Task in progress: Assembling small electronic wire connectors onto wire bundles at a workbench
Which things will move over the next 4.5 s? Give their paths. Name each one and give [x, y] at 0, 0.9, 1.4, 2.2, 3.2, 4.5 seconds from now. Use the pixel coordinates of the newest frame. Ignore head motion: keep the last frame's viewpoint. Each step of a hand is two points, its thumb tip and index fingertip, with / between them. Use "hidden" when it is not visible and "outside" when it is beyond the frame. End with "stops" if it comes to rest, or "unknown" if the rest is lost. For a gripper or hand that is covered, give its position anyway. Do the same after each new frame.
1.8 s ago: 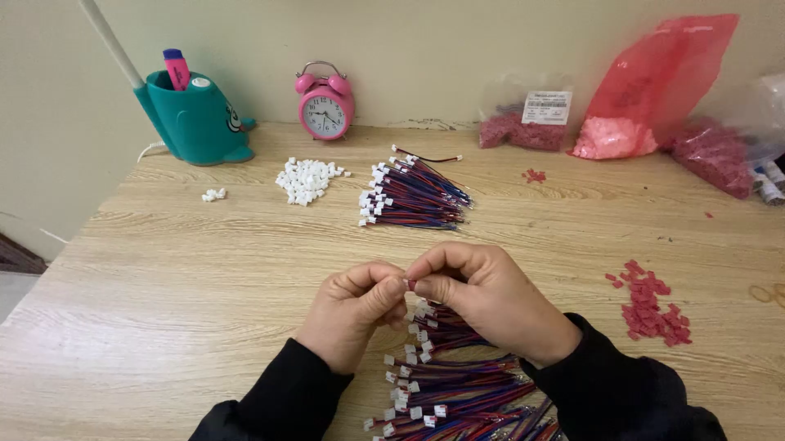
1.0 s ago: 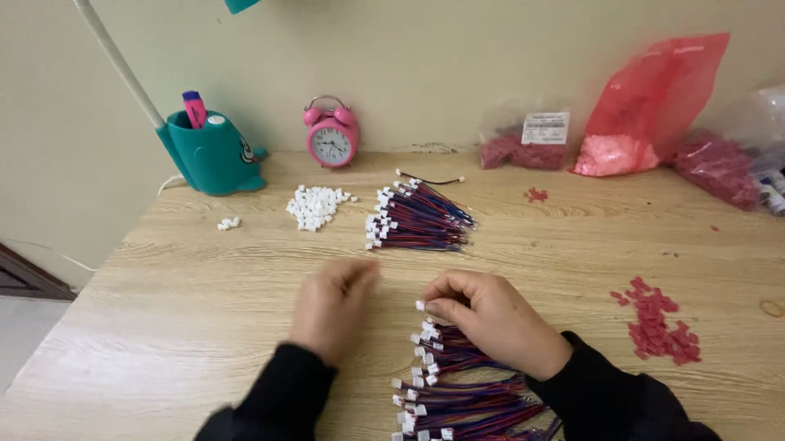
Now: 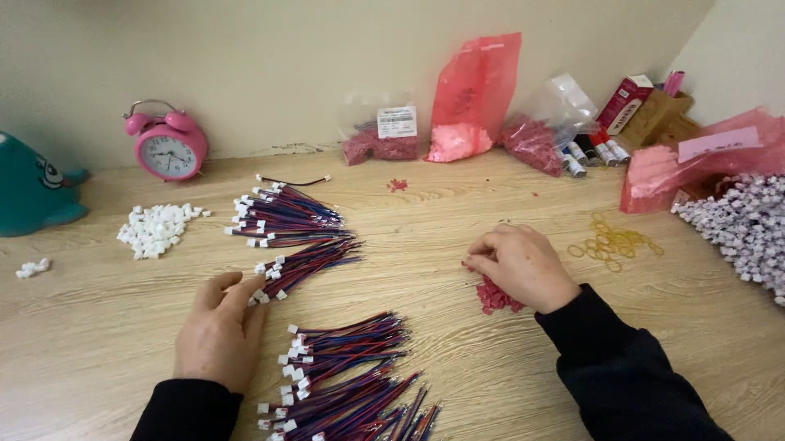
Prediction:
wire lead with white connector: hidden [313, 273] [302, 278] [290, 310] [284, 313] hidden
small red plastic clip: hidden hidden [355, 257] [262, 320] [262, 321] hidden
left hand: [259, 309]/[260, 280] [292, 298]/[281, 285] [272, 301]/[266, 297] [264, 315]/[255, 300] [268, 316]/[263, 298] [286, 259]/[281, 251]
right hand: [466, 263]/[472, 259] [459, 256]/[470, 259] [364, 265]/[352, 249] [262, 324]/[259, 313] [260, 330]/[257, 318] [445, 218]/[447, 213]

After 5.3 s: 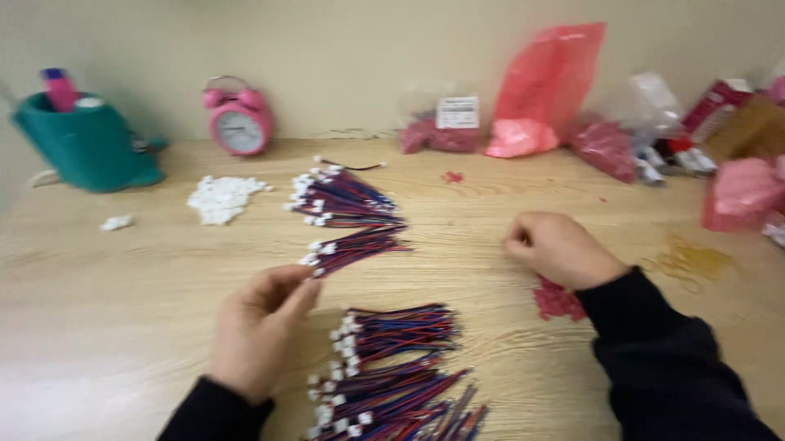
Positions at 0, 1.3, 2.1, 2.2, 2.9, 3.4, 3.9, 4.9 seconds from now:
wire lead with white connector: [356, 258] [351, 279] [337, 297] [334, 300] [392, 309] stops
wire lead with white connector: hidden hidden hidden hidden hidden [356, 255] [362, 269] [364, 271]
small red plastic clip: hidden [331, 284] [336, 296] [337, 301] hidden hidden hidden hidden
left hand: [314, 287]/[314, 277] [326, 285]/[324, 266] [329, 295]/[321, 264] [334, 303]/[325, 267] [331, 255]/[326, 244] [333, 255]/[329, 251] [319, 294]/[322, 282] [314, 290]/[323, 279]
right hand: [510, 245]/[515, 250] [328, 287]/[326, 279] [341, 296]/[322, 287] [339, 300]/[330, 298] [474, 230]/[465, 226] [530, 251]/[544, 256] [539, 240]/[545, 246] [531, 246]/[537, 247]

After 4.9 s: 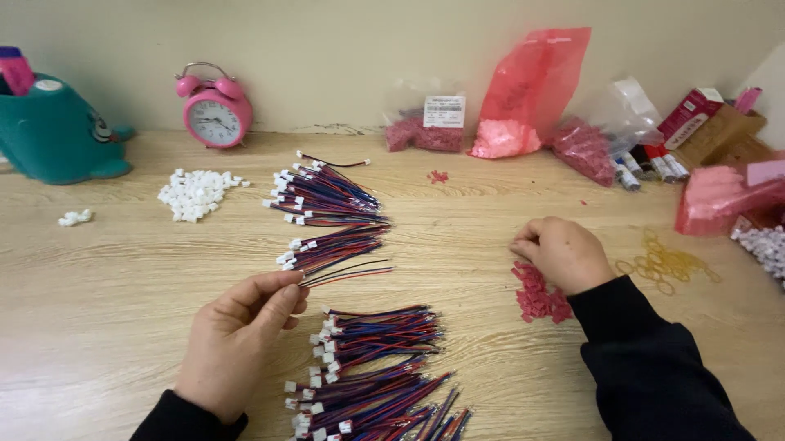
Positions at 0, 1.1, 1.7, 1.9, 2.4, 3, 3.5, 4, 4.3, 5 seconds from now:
wire lead with white connector: [346, 272] [323, 284] [323, 289] [323, 289] [331, 286] [309, 292] [310, 305] [364, 316] hidden hidden
small red plastic clip: hidden [302, 290] [304, 290] [304, 290] [306, 291] [306, 295] [311, 308] hidden hidden hidden
left hand: [293, 292]/[302, 280] [297, 290]/[291, 272] [298, 293]/[293, 273] [300, 294]/[296, 276] [300, 293]/[294, 273] [298, 296]/[295, 269] [305, 310]/[308, 276] [280, 266]/[285, 249] [306, 253]/[302, 241] [284, 234]/[284, 220]
right hand: [513, 247]/[519, 248] [306, 294]/[294, 278] [306, 298]/[289, 284] [307, 300]/[290, 283] [308, 299]/[305, 291] [309, 299]/[299, 295] [312, 305]/[308, 302] [358, 302]/[352, 305] [521, 223]/[516, 218] [534, 255]/[537, 259]

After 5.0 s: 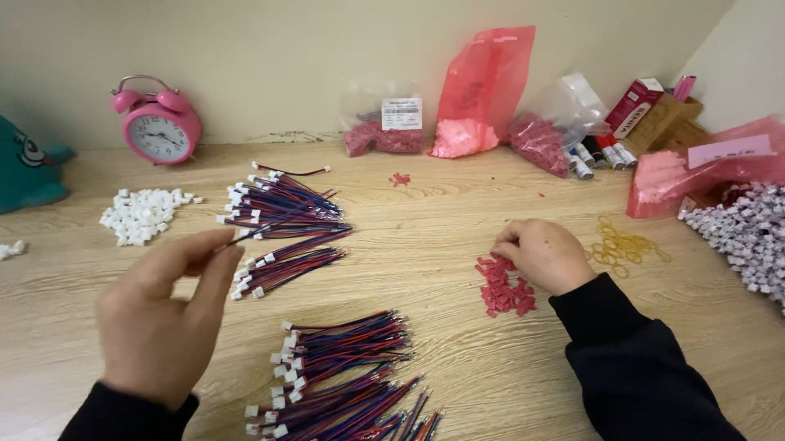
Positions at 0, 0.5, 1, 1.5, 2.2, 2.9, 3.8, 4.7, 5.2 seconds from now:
wire lead with white connector: [276, 224] [281, 276] [297, 274] [278, 288] [268, 315] [271, 320] [340, 325] [340, 325] hidden
wire lead with white connector: hidden hidden hidden hidden hidden hidden hidden [252, 239] [292, 287]
small red plastic clip: hidden hidden hidden [253, 310] [242, 328] [260, 326] hidden hidden hidden
left hand: [230, 250]/[228, 236] [226, 311]/[228, 294] [248, 310]/[254, 300] [243, 306]/[247, 297] [250, 320]/[248, 285] [249, 328]/[245, 284] [263, 258]/[252, 246] [210, 258]/[213, 245] [234, 310]/[243, 291]
right hand: [496, 249]/[500, 253] [478, 244]/[476, 244] [465, 247]/[465, 255] [254, 322]/[232, 306] [243, 328]/[220, 320] [259, 329]/[238, 323] [416, 234]/[407, 225] [473, 243]/[476, 247] [372, 245]/[362, 235]

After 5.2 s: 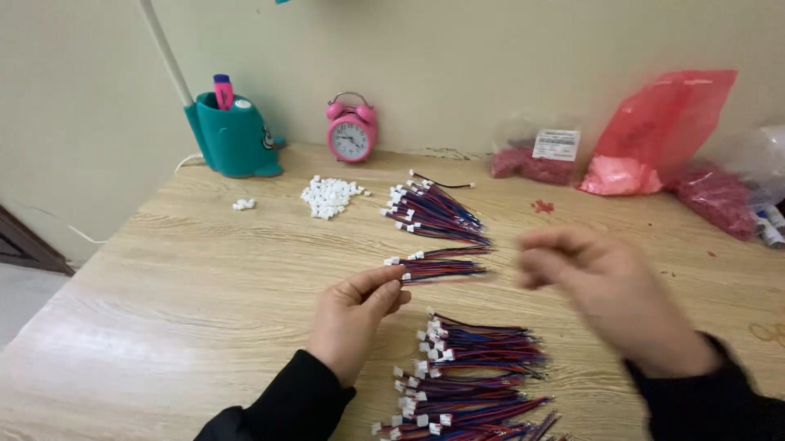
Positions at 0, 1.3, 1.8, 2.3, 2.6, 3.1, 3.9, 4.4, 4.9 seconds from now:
wire lead with white connector: [442, 279] [427, 305] [418, 314] [424, 320] [423, 330] [476, 323] hidden hidden hidden
wire lead with white connector: hidden hidden hidden hidden hidden hidden [447, 233] [442, 289] [451, 297]
small red plastic clip: hidden [413, 305] [419, 314] [424, 319] hidden hidden hidden hidden hidden
left hand: [397, 284]/[403, 271] [407, 306]/[408, 273] [416, 316]/[419, 280] [415, 317]/[419, 276] [421, 326]/[427, 284] [412, 250]/[411, 232] [413, 250]/[414, 242] [396, 286]/[399, 275] [406, 289]/[409, 285]
right hand: [529, 259]/[518, 248] [411, 312]/[404, 299] [416, 313]/[414, 310] [423, 322]/[414, 320] [420, 329]/[431, 329] [526, 287]/[498, 272] [614, 303]/[626, 313] [612, 297]/[627, 307] [579, 258]/[572, 253]

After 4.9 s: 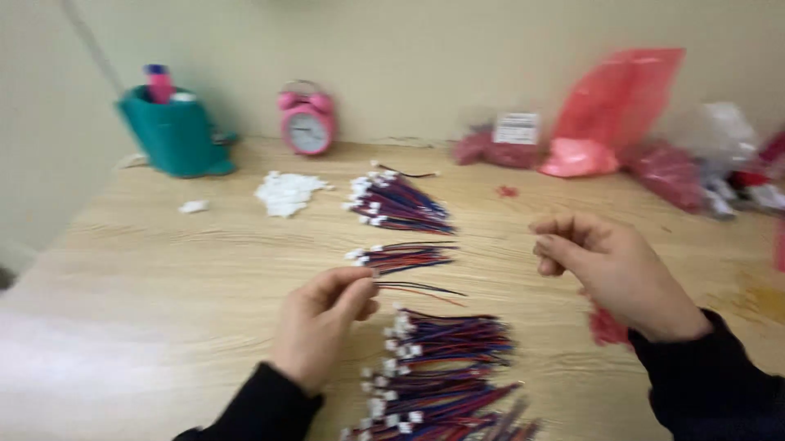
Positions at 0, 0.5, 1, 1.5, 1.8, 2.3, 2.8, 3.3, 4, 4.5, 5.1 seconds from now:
wire lead with white connector: [417, 289] [402, 291] [395, 293] [389, 287] [396, 292] [388, 300] [390, 313] [421, 309] hidden hidden hidden
wire lead with white connector: hidden hidden hidden hidden hidden hidden hidden hidden [413, 251] [405, 237] [416, 269]
small red plastic clip: hidden [421, 272] [410, 278] [395, 283] [383, 292] [384, 299] [392, 313] hidden hidden hidden hidden
left hand: [370, 284]/[374, 280] [376, 290]/[378, 283] [376, 292]/[378, 284] [370, 290]/[369, 278] [373, 296]/[371, 277] [377, 299]/[374, 275] [385, 315]/[384, 282] [360, 250]/[359, 234] [379, 257]/[378, 257] [362, 258]/[369, 244] [377, 284]/[385, 276]
right hand: [542, 241]/[535, 236] [418, 285]/[412, 266] [413, 286]/[403, 271] [395, 292]/[389, 277] [383, 296]/[381, 282] [384, 305]/[378, 295] [392, 314]/[386, 316] [418, 300]/[413, 301] [581, 288]/[587, 283] [559, 271]/[552, 267] [547, 270]/[555, 279]

